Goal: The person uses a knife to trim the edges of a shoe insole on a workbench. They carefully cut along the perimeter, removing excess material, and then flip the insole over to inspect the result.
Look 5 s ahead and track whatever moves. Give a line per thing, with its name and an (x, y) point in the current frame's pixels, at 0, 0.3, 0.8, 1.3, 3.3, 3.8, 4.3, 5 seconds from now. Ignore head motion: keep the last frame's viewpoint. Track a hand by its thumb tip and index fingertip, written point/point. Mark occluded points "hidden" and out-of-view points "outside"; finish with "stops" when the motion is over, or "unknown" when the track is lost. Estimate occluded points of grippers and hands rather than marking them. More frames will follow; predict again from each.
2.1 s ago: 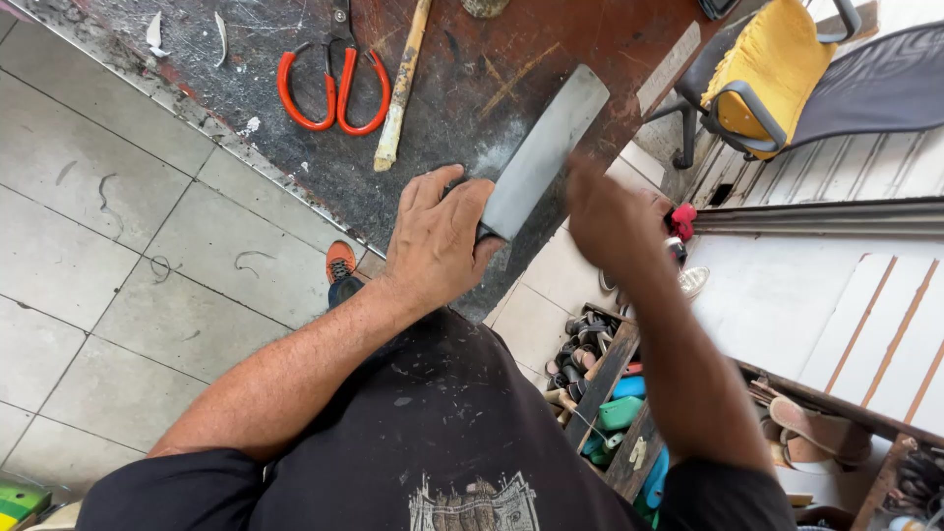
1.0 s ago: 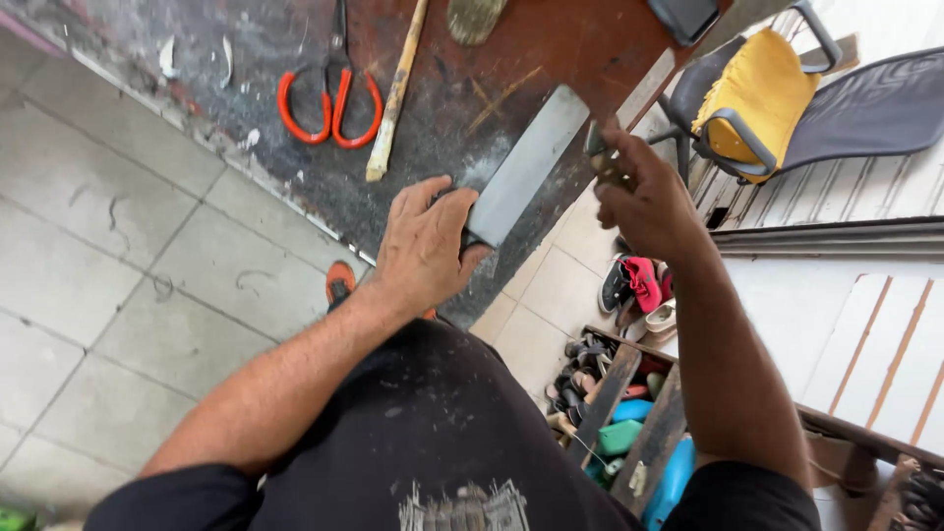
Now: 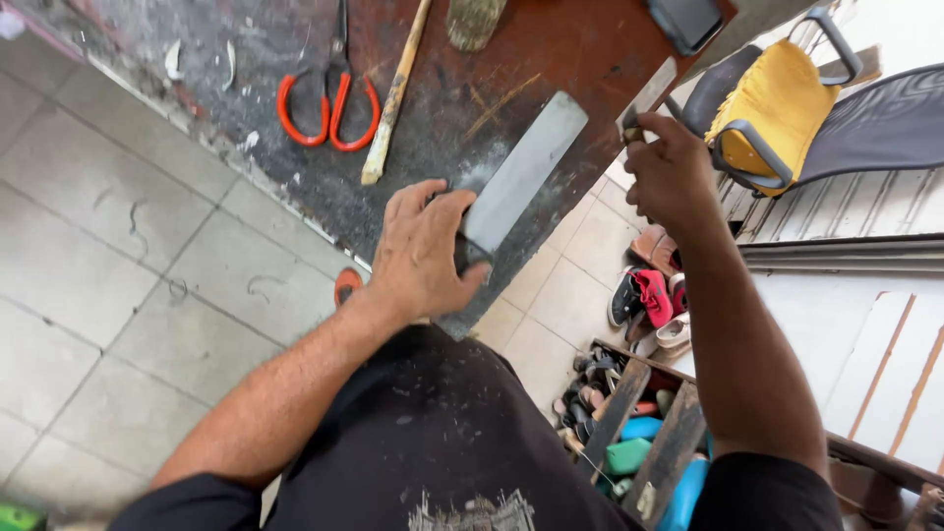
gray and orange sharpening stone: (524, 174) (527, 167) (496, 177) (499, 175) (522, 187) stops
wooden-handled knife: (633, 130) (606, 200) (530, 215) (501, 217) (382, 210) (213, 41) outside outside
left hand: (481, 264)/(471, 198) (511, 238)/(486, 179) (446, 193)/(452, 178) (447, 185)/(455, 175) outside outside outside outside
right hand: (634, 146)/(634, 119) (598, 215)/(610, 179) (526, 231)/(514, 202) (500, 243)/(496, 214) (392, 253)/(384, 223) (180, 42)/(215, 13) outside outside

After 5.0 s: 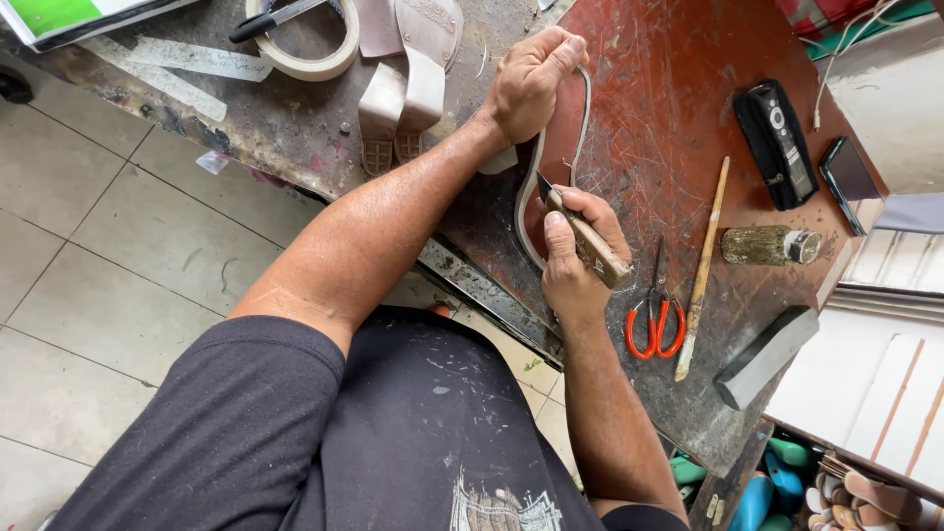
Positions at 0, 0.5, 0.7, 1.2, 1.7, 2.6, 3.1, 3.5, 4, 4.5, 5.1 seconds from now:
wooden-handled knife: (584, 236) (583, 239) (569, 243) (561, 248) (558, 251) (561, 260) (563, 265) (564, 267) (574, 267) (581, 267) (590, 266)
left hand: (578, 39)/(587, 69) (575, 40)/(584, 69) (574, 39)/(584, 69) (574, 43)/(584, 70) (573, 44)/(583, 72) (568, 42)/(581, 69) (568, 43)/(583, 72) (568, 45)/(586, 72) (570, 48)/(584, 74) (570, 52)/(542, 78) (593, 53)/(578, 80)
right hand: (558, 215)/(562, 199) (555, 214)/(561, 198) (543, 216)/(553, 203) (536, 225)/(550, 214) (535, 228)/(547, 217) (534, 235)/(545, 226) (535, 241)/(544, 231) (535, 246)/(543, 235) (540, 251)/(546, 239) (543, 255)/(549, 244) (547, 259)/(554, 249)

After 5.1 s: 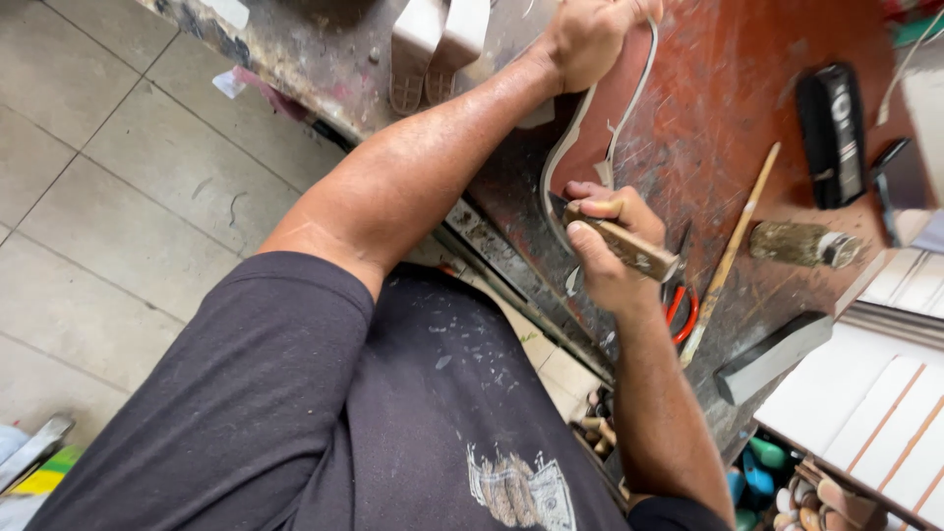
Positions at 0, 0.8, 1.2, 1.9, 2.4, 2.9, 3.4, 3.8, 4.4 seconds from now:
wooden-handled knife: (617, 239) (600, 229) (601, 235) (612, 251) (613, 263) (615, 270) (618, 278) (625, 284) (616, 246)
pink insole with white edging: (603, 118) (606, 137) (606, 136) (611, 137) (611, 135) (607, 131) (606, 130) (610, 131) (634, 140)
left hand: (656, 4)/(633, 33) (675, 94)/(675, 63) (675, 93)/(678, 59) (676, 96)/(674, 71) (676, 91)/(664, 61) (678, 89)/(637, 85) (680, 84)/(631, 68) (681, 87)/(634, 77) (729, 97)/(718, 64)
right hand: (571, 225)/(581, 216) (565, 205)/(567, 203) (563, 215)/(566, 213) (567, 232)/(569, 229) (568, 247)/(571, 239) (571, 257)/(572, 247) (571, 266)/(573, 253) (576, 272)/(579, 259) (564, 233)/(567, 222)

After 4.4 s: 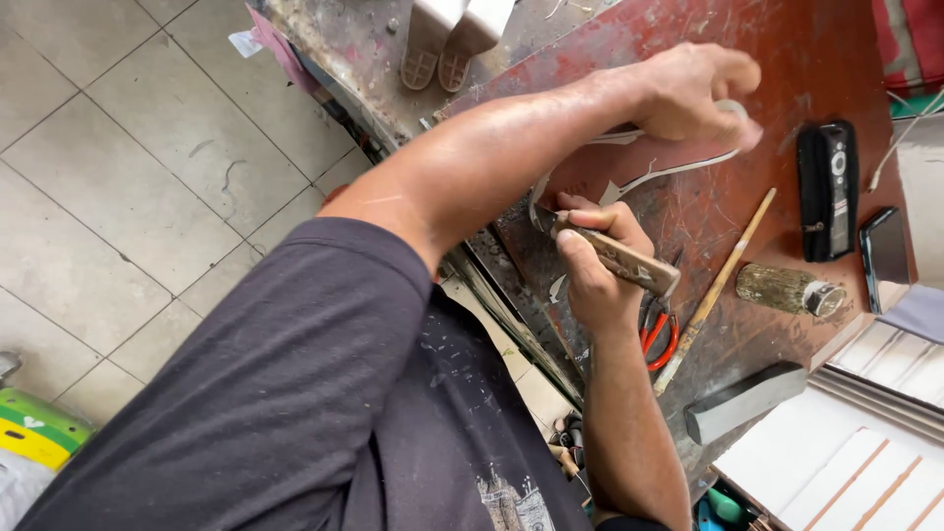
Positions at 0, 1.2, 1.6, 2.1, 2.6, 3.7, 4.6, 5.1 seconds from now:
wooden-handled knife: (612, 254) (588, 257) (594, 256) (615, 225) (595, 243) (612, 230) (622, 207) (615, 223)
pink insole with white edging: (646, 156) (635, 157) (632, 159) (647, 197) (639, 195) (648, 212) (652, 222) (637, 220)
left hand: (747, 125)/(741, 94) (556, 207)/(543, 165) (564, 233)/(544, 165) (540, 209)/(543, 127) (542, 210)/(534, 117) (535, 197)/(549, 110) (534, 191)/(570, 114) (531, 195)/(559, 126)
right hand: (562, 232)/(567, 222) (547, 236)/(554, 232) (552, 239)/(557, 234) (565, 212)/(570, 208) (552, 225)/(557, 221) (564, 213)/(573, 209) stops

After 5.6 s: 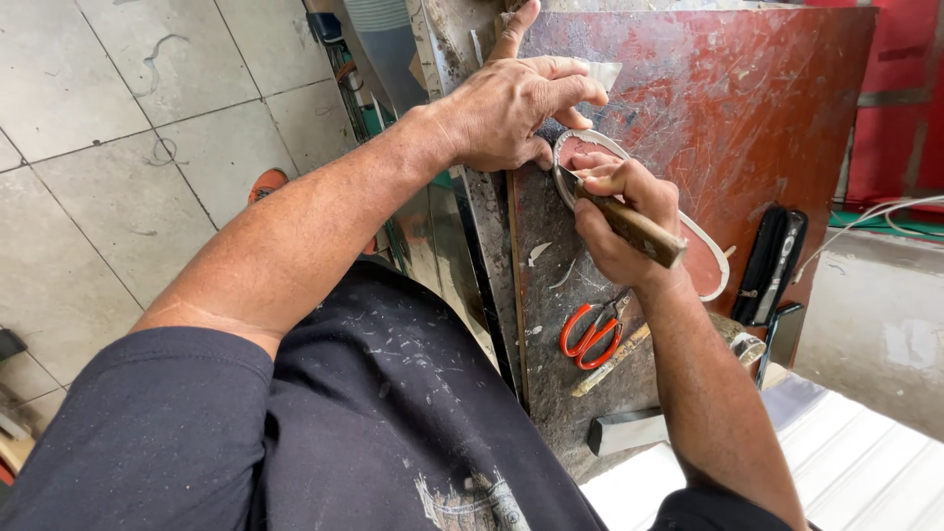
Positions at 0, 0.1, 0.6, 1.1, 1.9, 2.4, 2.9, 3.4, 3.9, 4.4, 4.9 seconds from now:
wooden-handled knife: (625, 221) (630, 213) (644, 205) (629, 216) (635, 229) (638, 238) (647, 245) (674, 205) (663, 219) (660, 226) (669, 223)
pink insole with white edging: (643, 217) (648, 219) (601, 218) (595, 222) (602, 215) (608, 222) (610, 228) (615, 223) (610, 236) stops
left hand: (547, 155)/(600, 101) (550, 150)/(611, 109) (573, 131)/(606, 154) (581, 131)/(602, 149) (593, 133)/(602, 148) (572, 124)/(604, 148) (598, 146)/(630, 127) (654, 130)/(669, 108) (664, 144)/(642, 125) stops
right hand: (582, 197)/(592, 190) (584, 197)/(595, 186) (608, 189)/(608, 174) (594, 197)/(601, 184) (600, 218)/(600, 199) (604, 231)/(602, 212) (609, 236)/(606, 218) (633, 186)/(635, 181) (622, 191)/(628, 177) (619, 199)/(625, 187) (621, 205)/(628, 195)

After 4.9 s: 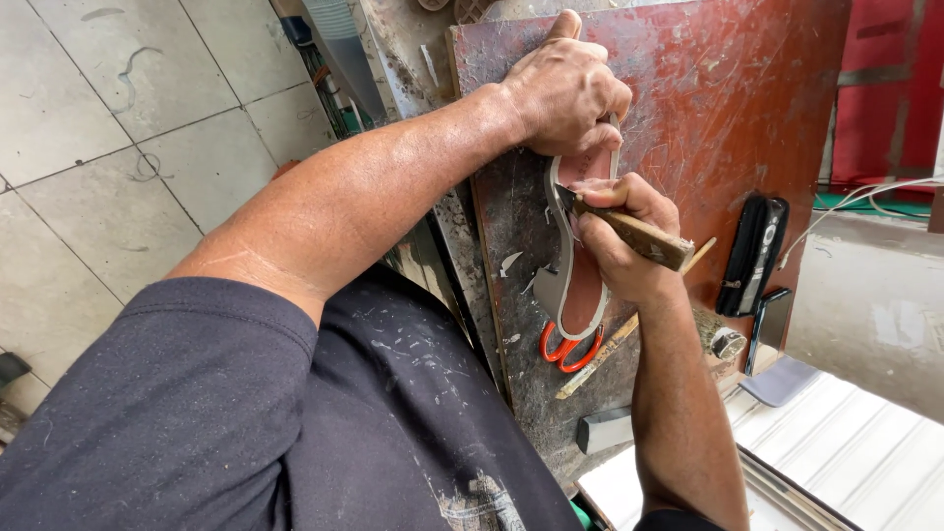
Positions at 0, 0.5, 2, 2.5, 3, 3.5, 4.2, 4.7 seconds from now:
wooden-handled knife: (630, 232) (638, 242) (649, 258) (658, 266) (644, 290) (687, 341) (609, 284) (689, 319)
pink insole with white edging: (578, 239) (586, 236) (594, 217) (591, 223) (597, 224) (603, 221) (602, 205) (606, 217)
left hand: (623, 150)/(611, 126) (636, 145)/(622, 128) (699, 71)/(666, 137) (695, 79)/(664, 143) (696, 83)/(668, 144) (697, 91)/(684, 137) (700, 66)/(672, 142) (700, 65)/(666, 144)
right hand: (581, 215)/(587, 205) (594, 225)/(598, 215) (608, 239)/(608, 224) (610, 245)/(612, 238) (604, 261)/(610, 257) (647, 310)/(660, 298) (588, 262)/(587, 253) (678, 261)/(674, 265)

